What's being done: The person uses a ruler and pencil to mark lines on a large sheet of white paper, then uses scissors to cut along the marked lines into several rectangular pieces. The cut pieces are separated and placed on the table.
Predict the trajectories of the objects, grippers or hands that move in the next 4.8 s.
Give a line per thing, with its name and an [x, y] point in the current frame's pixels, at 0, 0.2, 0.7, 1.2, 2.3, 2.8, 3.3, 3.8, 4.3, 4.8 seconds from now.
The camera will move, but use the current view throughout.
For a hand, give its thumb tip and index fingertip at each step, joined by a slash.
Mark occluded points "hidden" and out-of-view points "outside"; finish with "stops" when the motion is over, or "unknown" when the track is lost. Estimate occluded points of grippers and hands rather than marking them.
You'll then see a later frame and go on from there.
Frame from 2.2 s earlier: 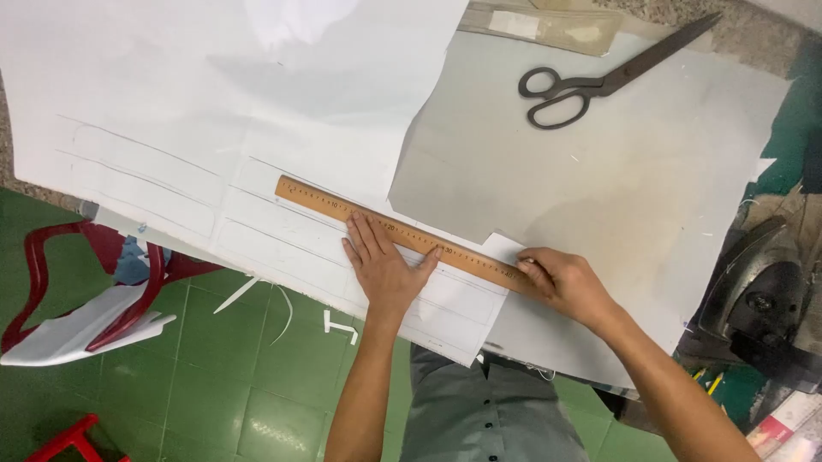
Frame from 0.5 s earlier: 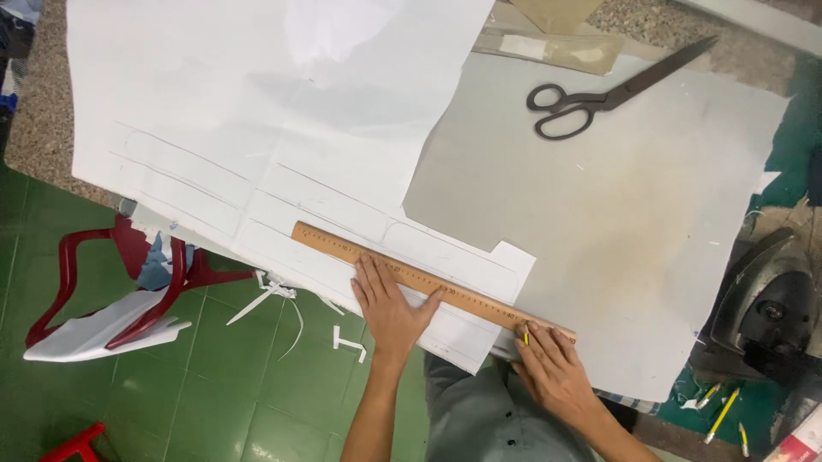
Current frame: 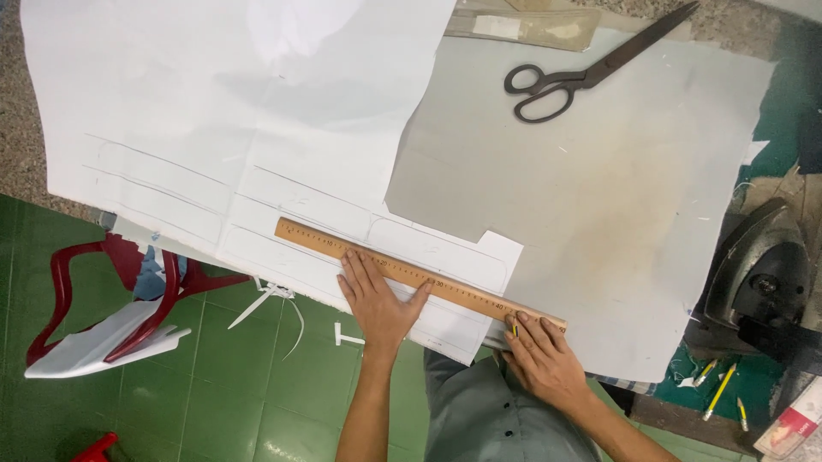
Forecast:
light wooden ruler: [421, 278] [421, 279] [421, 278] [420, 278] [419, 278] [411, 275] [411, 276] [409, 277] [417, 277] [440, 233]
short yellow pencil: [515, 329] [515, 327] [515, 328] [514, 329] [514, 328] [509, 300] [519, 291] [530, 283] [540, 275] [558, 276]
left hand: [432, 282]/[361, 251] [433, 282]/[360, 251] [432, 281]/[360, 251] [432, 282]/[361, 251] [430, 282]/[359, 251] [433, 285]/[362, 251] [431, 288]/[365, 252] [429, 288]/[368, 252] [434, 284]/[362, 249] [449, 237]/[375, 207]
right hand: [502, 355]/[506, 331] [503, 356]/[507, 331] [504, 354]/[507, 334] [502, 353]/[507, 333] [504, 354]/[505, 332] [515, 309]/[508, 299] [484, 289]/[486, 285] [358, 244]/[362, 241] [552, 285]/[544, 275] [555, 287]/[554, 276]

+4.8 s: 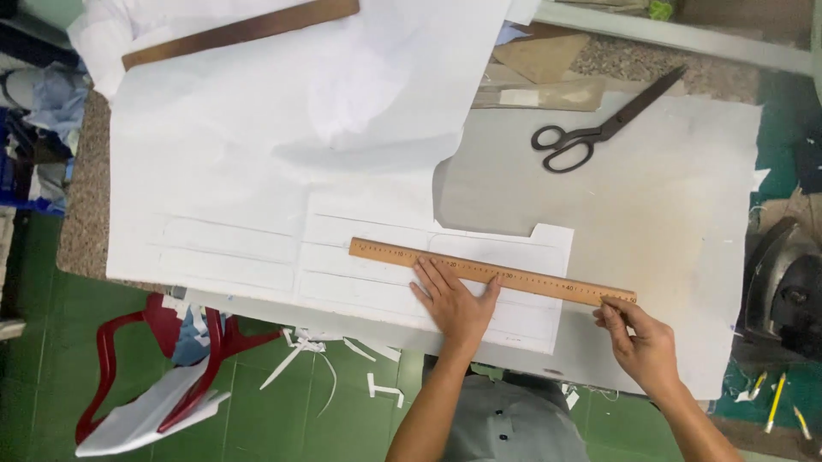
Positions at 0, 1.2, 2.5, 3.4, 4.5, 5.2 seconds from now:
light wooden ruler: [492, 275] [477, 336] [494, 333] [492, 331] [487, 329] [470, 335]
short yellow pencil: [609, 304] [581, 360] [583, 362] [583, 362] [583, 359] [563, 319]
left hand: [499, 277]/[430, 257] [491, 335]/[422, 315] [491, 333]/[423, 314] stops
right hand: [608, 315]/[604, 304] [583, 382]/[577, 366] [582, 385]/[578, 367] [582, 385]/[578, 368] [581, 384]/[578, 367] [564, 327]/[555, 321]

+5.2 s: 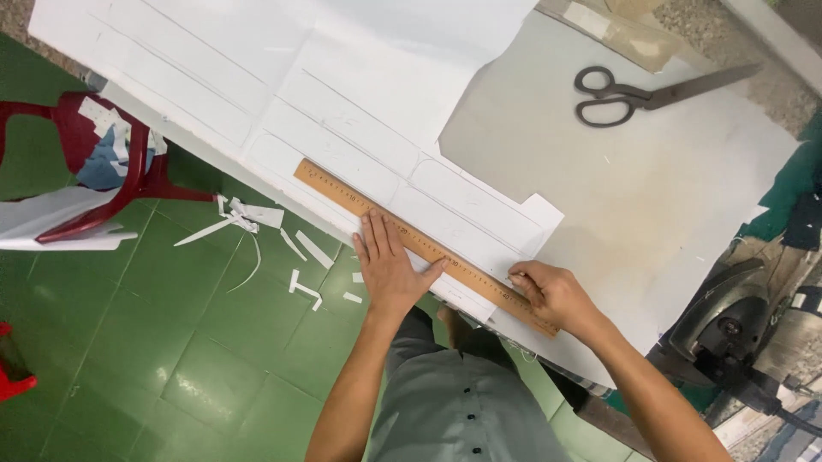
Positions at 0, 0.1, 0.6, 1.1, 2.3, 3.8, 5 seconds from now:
light wooden ruler: [428, 248] [424, 248] [401, 242] [433, 262] outside outside hidden
short yellow pencil: [518, 273] [514, 276] [549, 290] [584, 304] hidden hidden hidden
large dark metal scissors: [652, 99] [652, 99] [652, 99] [652, 99] [652, 99] [652, 99] [547, 287]
large white paper sheet: [315, 77] [315, 77] [315, 77] [315, 77] [315, 77] [315, 77] outside
left hand: [445, 265]/[387, 215] [447, 265]/[388, 217] [444, 264]/[387, 215] [452, 259]/[386, 213] [516, 288]/[536, 243] [490, 284]/[498, 254] [344, 134]/[320, 83]
right hand: [516, 281]/[509, 272] [510, 280]/[504, 273] [389, 209]/[388, 209] [589, 313]/[584, 301] outside [590, 172]/[593, 154] [525, 299]/[522, 282]

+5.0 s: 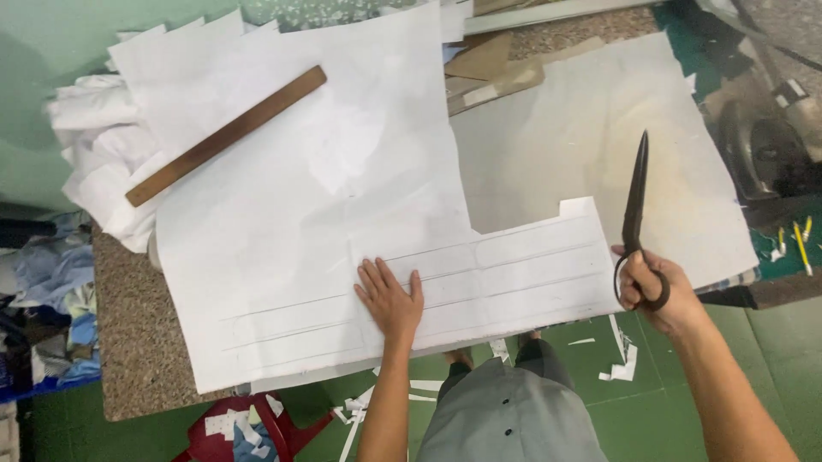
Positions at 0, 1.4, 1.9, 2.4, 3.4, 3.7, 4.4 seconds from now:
large dark metal scissors: [632, 237] [713, 220] [695, 231] [665, 239] [662, 237] [661, 236] [627, 242]
large white paper sheet: [327, 212] [459, 234] [480, 268] stops
left hand: [414, 273]/[375, 259] [608, 279]/[572, 278] [582, 265]/[544, 270] [580, 264]/[542, 268] [577, 263]/[541, 268] [578, 263]/[541, 268] [574, 269]/[536, 274]
right hand: [629, 256]/[612, 250] [767, 220]/[745, 222] [744, 227]/[739, 244] [721, 245]/[705, 246] [715, 244]/[704, 243] [716, 243]/[710, 242] [679, 247]/[669, 245]

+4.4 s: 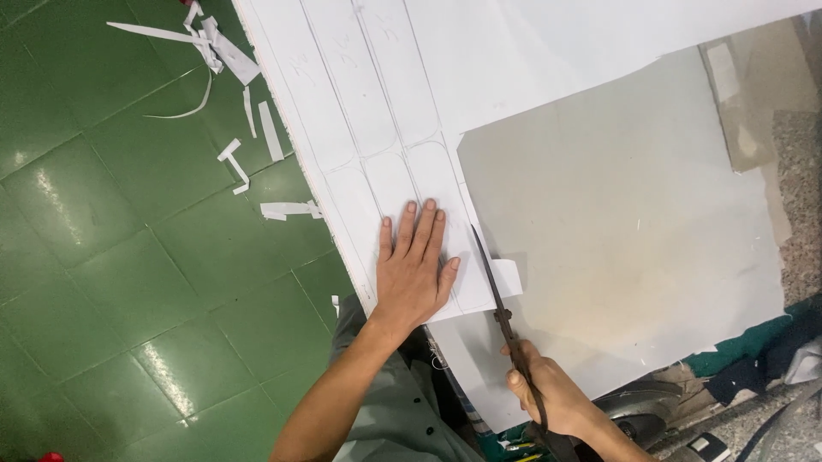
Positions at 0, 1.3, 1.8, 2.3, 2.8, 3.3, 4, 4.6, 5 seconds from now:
large dark metal scissors: [502, 314] [492, 281] [494, 281] [495, 281] [513, 297] [529, 322] [485, 253] stops
left hand: [458, 258]/[441, 211] [437, 185]/[425, 136] [437, 173]/[427, 122] [435, 171]/[426, 121] [486, 334]/[461, 249] [494, 326]/[457, 253] [460, 330]/[465, 274] [430, 154]/[429, 109] [431, 153]/[429, 108]
right hand: [508, 371]/[501, 356] [498, 335]/[491, 329] [498, 334]/[495, 327] [503, 331]/[491, 328] [541, 346]/[510, 349] [574, 366]/[529, 371] [496, 308]/[471, 294] [489, 307]/[491, 295] [485, 304]/[493, 296]

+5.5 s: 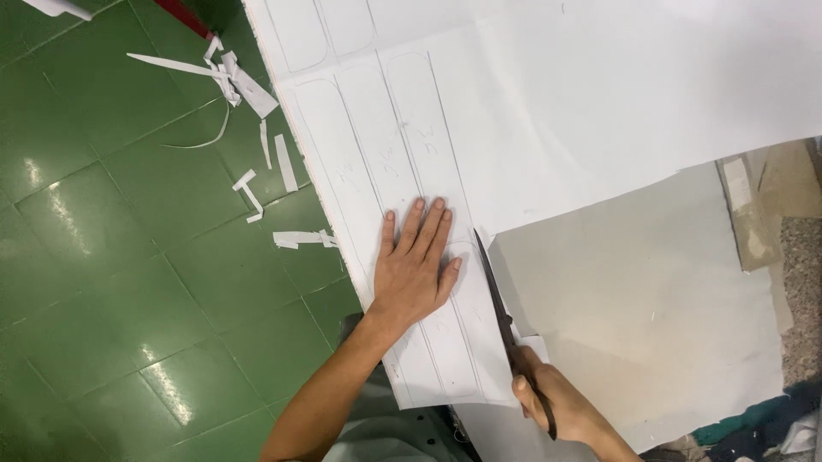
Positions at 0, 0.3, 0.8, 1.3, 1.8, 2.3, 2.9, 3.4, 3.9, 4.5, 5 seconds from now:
large dark metal scissors: [506, 321] [496, 301] [493, 295] [496, 295] [484, 253] [485, 253] [473, 212] [471, 202] [474, 206] [456, 154] [563, 265]
large white paper sheet: [488, 115] [488, 115] [488, 115] [488, 115] [488, 115] [488, 115] [488, 115] [488, 115] [488, 115] [488, 115] [510, 58]
left hand: [460, 257]/[450, 210] [449, 232]/[442, 191] [447, 191]/[447, 144] [447, 190]/[448, 145] [442, 189]/[435, 138] [442, 188]/[435, 138] [420, 98]/[428, 51] [418, 100]/[427, 55] [419, 100]/[420, 47] [413, 96]/[397, 31] [463, 112]/[435, 49]
right hand: [512, 378]/[502, 371] [499, 355]/[487, 343] [494, 346]/[490, 349] [492, 345]/[488, 348] [483, 304]/[480, 302] [480, 300]/[479, 297] [471, 263]/[467, 273] [466, 246]/[466, 251] [470, 254]/[471, 273] [446, 199]/[459, 226] [528, 322]/[541, 319]

